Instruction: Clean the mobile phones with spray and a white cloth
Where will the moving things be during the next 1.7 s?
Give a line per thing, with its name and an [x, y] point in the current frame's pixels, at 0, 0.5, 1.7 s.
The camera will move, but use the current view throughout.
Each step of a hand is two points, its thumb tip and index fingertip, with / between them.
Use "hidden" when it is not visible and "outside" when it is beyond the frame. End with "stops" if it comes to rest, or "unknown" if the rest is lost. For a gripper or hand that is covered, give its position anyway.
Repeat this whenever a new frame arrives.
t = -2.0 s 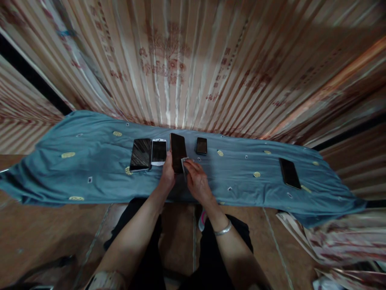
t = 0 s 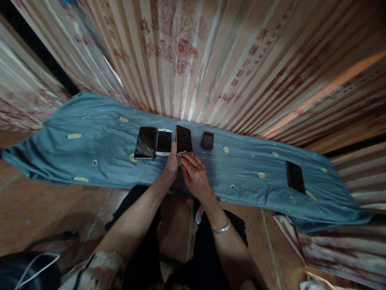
small white cloth: [181, 155] [182, 156] [189, 158]
right hand: [183, 166]/[175, 158] [186, 167]/[175, 161] [195, 167]/[183, 160]

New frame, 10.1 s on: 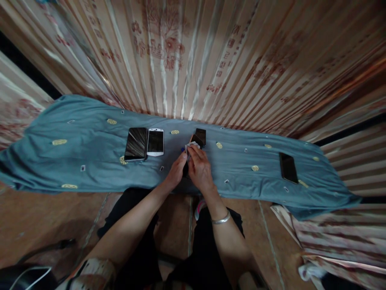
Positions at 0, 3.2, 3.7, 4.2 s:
foldable phone with checkered cover: [191, 151] [182, 152] stops
small white cloth: [192, 146] [185, 150] [184, 150] [187, 152]
left hand: [187, 153]/[192, 148] [174, 149]/[182, 147] stops
right hand: [191, 158]/[184, 146] [188, 158]/[179, 155] [187, 158]/[178, 154] [190, 159]/[181, 156]

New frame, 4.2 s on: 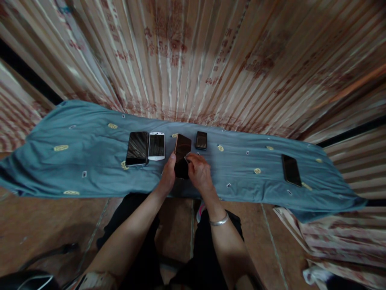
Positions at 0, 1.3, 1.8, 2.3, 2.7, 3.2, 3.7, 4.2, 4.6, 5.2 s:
foldable phone with checkered cover: [182, 155] hidden hidden [187, 160] [190, 162] [192, 164] [193, 166] [192, 167] [191, 167] [188, 166]
small white cloth: [188, 156] [190, 156] [190, 156] [197, 152] [201, 152] [203, 149] [201, 147] [198, 145] [195, 146] [192, 148]
right hand: [192, 163]/[182, 160] [195, 162]/[185, 157] [194, 162]/[185, 158] [199, 158]/[192, 151] [203, 156]/[197, 150] [206, 154]/[200, 146] [204, 152]/[198, 144] [200, 154]/[194, 144] [198, 156]/[190, 148] [190, 160]/[182, 154]

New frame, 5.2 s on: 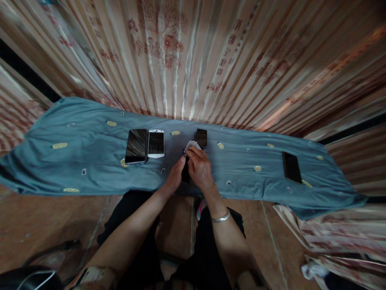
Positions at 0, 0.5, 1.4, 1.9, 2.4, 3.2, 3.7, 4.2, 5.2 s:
foldable phone with checkered cover: [188, 164] [187, 153] [183, 149] [178, 148] [179, 149] [181, 148] [183, 153] [186, 158] [186, 171]
small white cloth: [192, 146] [186, 151] [180, 158] [184, 158] [187, 159] [189, 160] [189, 158] [197, 153] [201, 161]
left hand: [184, 156]/[190, 155] [178, 152]/[188, 153] [174, 146]/[182, 158] [168, 143]/[181, 148] [169, 145]/[181, 148] [171, 144]/[181, 142] unknown
right hand: [190, 158]/[182, 151] [185, 161]/[177, 158] [180, 168]/[172, 168] [184, 167]/[177, 166] [188, 165]/[182, 165] [191, 162]/[186, 157] [191, 159]/[186, 157] [197, 151]/[194, 148] [195, 148]/[195, 148]

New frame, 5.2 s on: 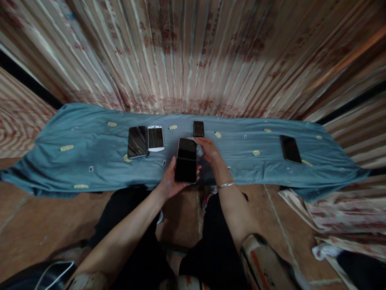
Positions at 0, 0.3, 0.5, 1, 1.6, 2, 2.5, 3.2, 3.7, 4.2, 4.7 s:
foldable phone with checkered cover: [186, 160] [185, 159] [183, 158] [174, 160] [168, 161] [172, 155] [194, 151] [204, 146] [199, 145] stops
small white cloth: [200, 151] [199, 150] [198, 148] [188, 152] [178, 155] [200, 153] [209, 169] [214, 160] [207, 162] [208, 161] hidden
left hand: [175, 157]/[194, 160] [175, 157]/[192, 159] [173, 157]/[189, 158] [162, 155]/[178, 153] [153, 152]/[172, 149] [159, 146]/[175, 144] [184, 140]/[199, 139] [203, 151]/[203, 144] [200, 155]/[200, 149] stops
right hand: [192, 138]/[192, 139] [192, 137]/[193, 135] [192, 135]/[191, 134] [187, 148]/[181, 147] [181, 154]/[175, 154] [202, 143]/[200, 144] [204, 156]/[200, 157] [209, 147]/[211, 153] [203, 149]/[203, 152] [202, 153]/[204, 151] [204, 151]/[205, 150]

